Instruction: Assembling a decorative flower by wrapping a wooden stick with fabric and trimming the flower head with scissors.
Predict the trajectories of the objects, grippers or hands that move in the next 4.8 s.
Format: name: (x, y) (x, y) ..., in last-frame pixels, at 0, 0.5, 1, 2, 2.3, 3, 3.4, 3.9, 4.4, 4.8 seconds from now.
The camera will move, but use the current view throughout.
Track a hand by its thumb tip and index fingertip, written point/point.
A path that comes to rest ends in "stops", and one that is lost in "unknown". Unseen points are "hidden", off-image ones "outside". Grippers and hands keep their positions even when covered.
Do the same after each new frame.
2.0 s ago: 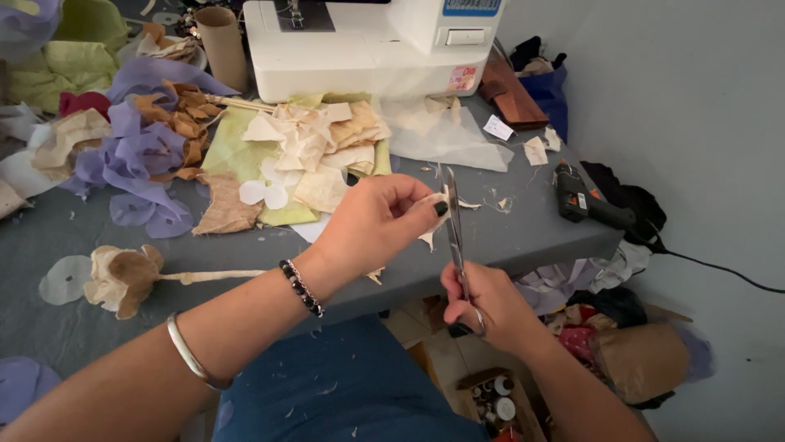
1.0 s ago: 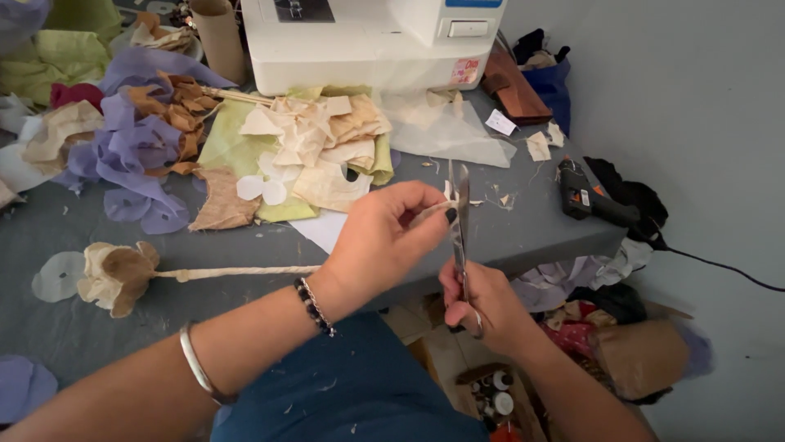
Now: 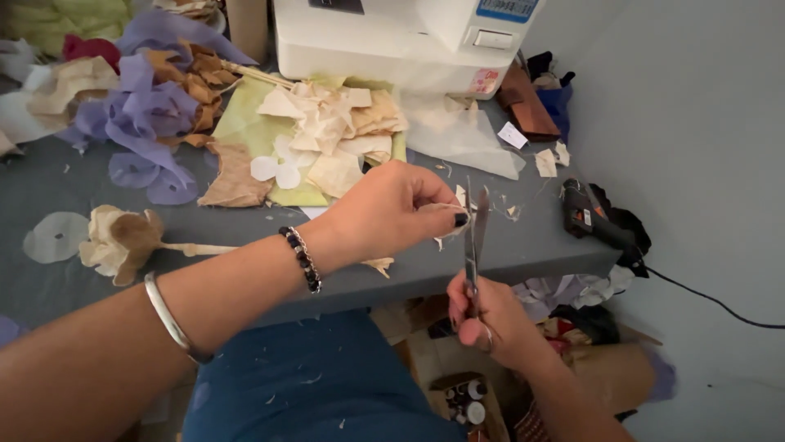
silver metal scissors: (472, 260) (468, 262) (466, 273) (480, 230) (475, 195) (479, 203) stops
small beige fabric petal: (449, 209) (444, 215) (440, 227) (426, 230) (425, 256) (408, 307) (379, 332) (365, 345) (344, 332) (220, 347)
left hand: (462, 214)/(444, 237) (460, 221)/(442, 239) (446, 232)/(438, 243) (426, 232)/(433, 231) (406, 259)/(421, 240) (357, 322)/(357, 266) (359, 333)/(363, 312) (346, 347)/(342, 325) (256, 363)/(255, 318) (231, 376)/(245, 353)
right hand: (471, 330)/(465, 313) (461, 324)/(463, 310) (474, 337)/(468, 314) (468, 294)/(487, 276) (510, 230)/(501, 198) (429, 305)/(426, 297) (388, 350)/(403, 320) (371, 356)/(384, 351) (368, 334)/(390, 317) (266, 346)/(275, 337)

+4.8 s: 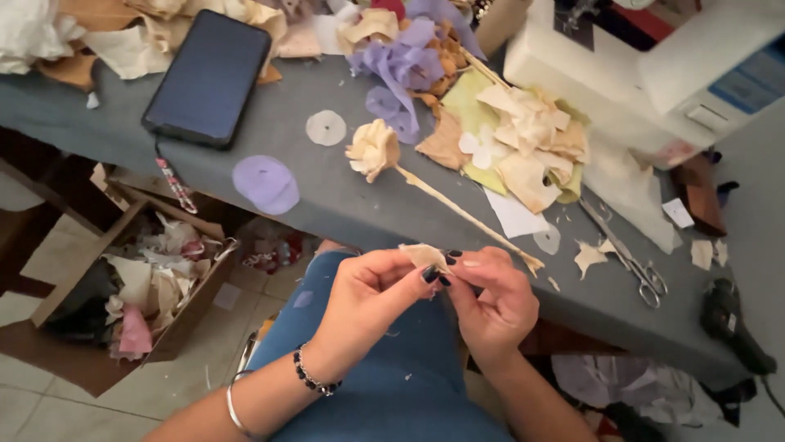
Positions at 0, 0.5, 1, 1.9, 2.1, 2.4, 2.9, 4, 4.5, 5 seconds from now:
small beige fabric petal: (424, 257) (382, 233) (426, 198) (535, 219) (531, 222) (520, 228) (520, 233) (462, 275) (396, 142) (378, 168)
beige fabric flower on wrapped stick: (375, 151) (378, 153) (447, 148) (542, 159) (528, 166) (517, 174) (518, 179) (451, 164) (435, 155) (435, 155)
left hand: (435, 280)/(442, 270) (377, 232)/(383, 216) (428, 205)/(435, 186) (534, 242)/(536, 208) (530, 242)/(536, 197) (526, 249)/(525, 205) (528, 255)/(528, 210) (453, 278)/(461, 265) (382, 143)/(380, 132) (364, 175)/(363, 157)
right hand: (449, 275)/(467, 271) (471, 213)/(462, 202) (496, 245)/(497, 237) (527, 273)/(522, 264) (520, 276)/(518, 267) (515, 279)/(512, 271) (513, 280)/(512, 271) (526, 231)/(523, 221) unknown

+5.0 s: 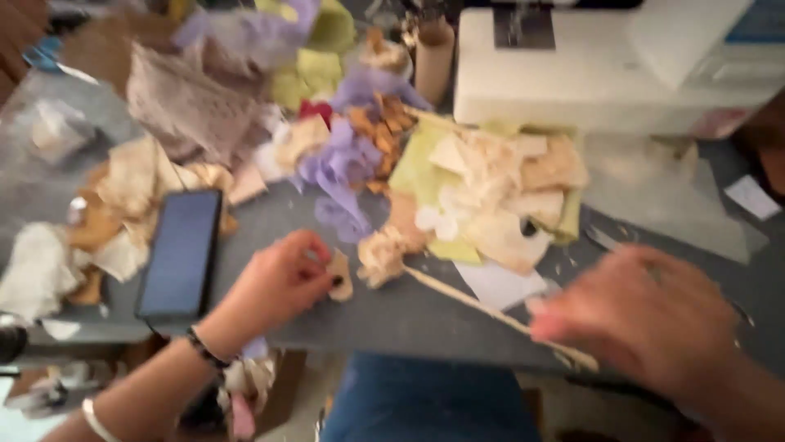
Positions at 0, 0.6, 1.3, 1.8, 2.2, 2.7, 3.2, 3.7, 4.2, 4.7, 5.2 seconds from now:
lime green fabric piece: (304, 76) (332, 69) outside outside outside (496, 340) outside outside outside outside outside
left hand: (330, 284)/(325, 268) (312, 81)/(321, 77) outside outside outside (288, 110)/(300, 139) (445, 391)/(452, 387) outside outside/(474, 419) (416, 417)/(442, 399) (401, 425)/outside
right hand: (543, 343)/(535, 341) (418, 204)/(410, 174) outside (329, 61)/outside outside (769, 366)/(703, 328) outside outside outside outside/(567, 441) outside

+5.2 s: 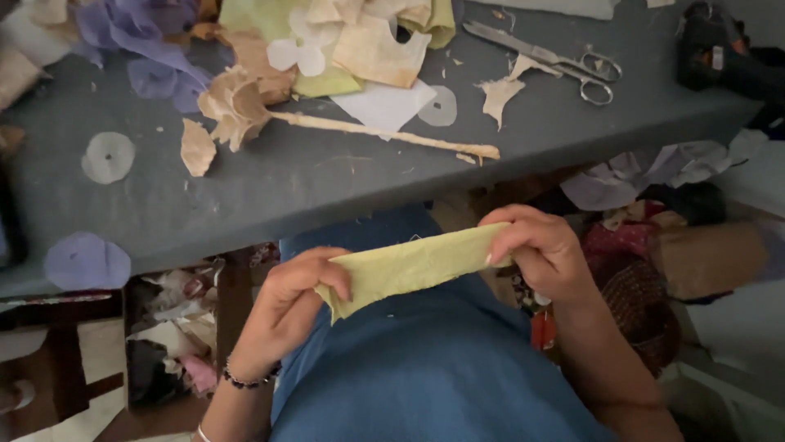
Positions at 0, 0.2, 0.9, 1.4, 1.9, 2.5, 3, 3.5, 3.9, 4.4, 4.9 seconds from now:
lime green fabric piece: (415, 265) (415, 267) (380, 279) (380, 268) (385, 261) (388, 261) (397, 268) (430, 261) (408, 263) (400, 298) (376, 174)
left hand: (326, 277)/(347, 302) (328, 286)/(362, 284) (346, 299)/(359, 299) (404, 322)/(405, 307) (395, 299)/(382, 277) (396, 296)/(385, 249) (402, 299)/(405, 282) (413, 270)/(404, 265) (425, 279)/(427, 283) (336, 300)/(347, 290) (397, 78)/(449, 53)
right hand: (509, 239)/(490, 259) (505, 253)/(481, 247) (448, 266)/(436, 268) (440, 269)/(423, 268) (409, 332)/(416, 335) (447, 354)/(458, 326) (454, 257)/(440, 255) (459, 241)/(445, 238) (446, 300)/(440, 244) (484, 300)/(458, 288) (470, 225)/(462, 228)

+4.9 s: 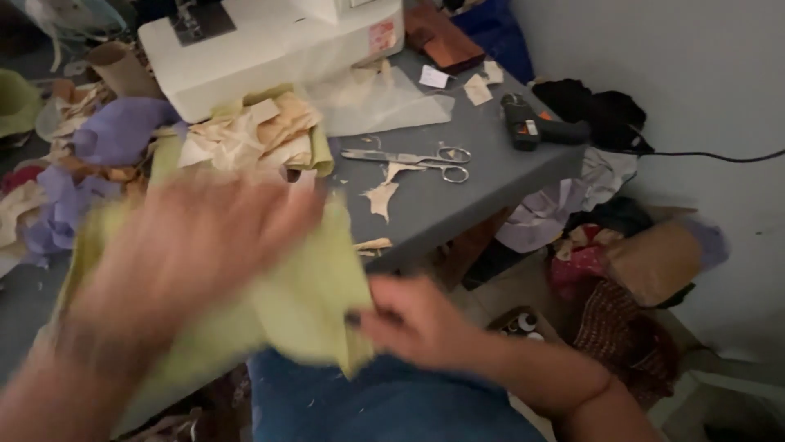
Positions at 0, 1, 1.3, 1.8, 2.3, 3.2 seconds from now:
lime green fabric piece: (264, 301) (284, 246) (286, 251) (282, 252) (276, 249) (270, 254)
left hand: (266, 225)/(292, 202) (368, 301)/(367, 272) (375, 306)/(375, 280) (365, 308)/(369, 280) (340, 315)/(343, 284) (336, 318)/(323, 321)
right hand: (357, 317)/(358, 321) (433, 178)/(416, 164) (442, 182)/(421, 161) (435, 175)/(415, 157) (356, 308)/(360, 297) (361, 312)/(348, 307)

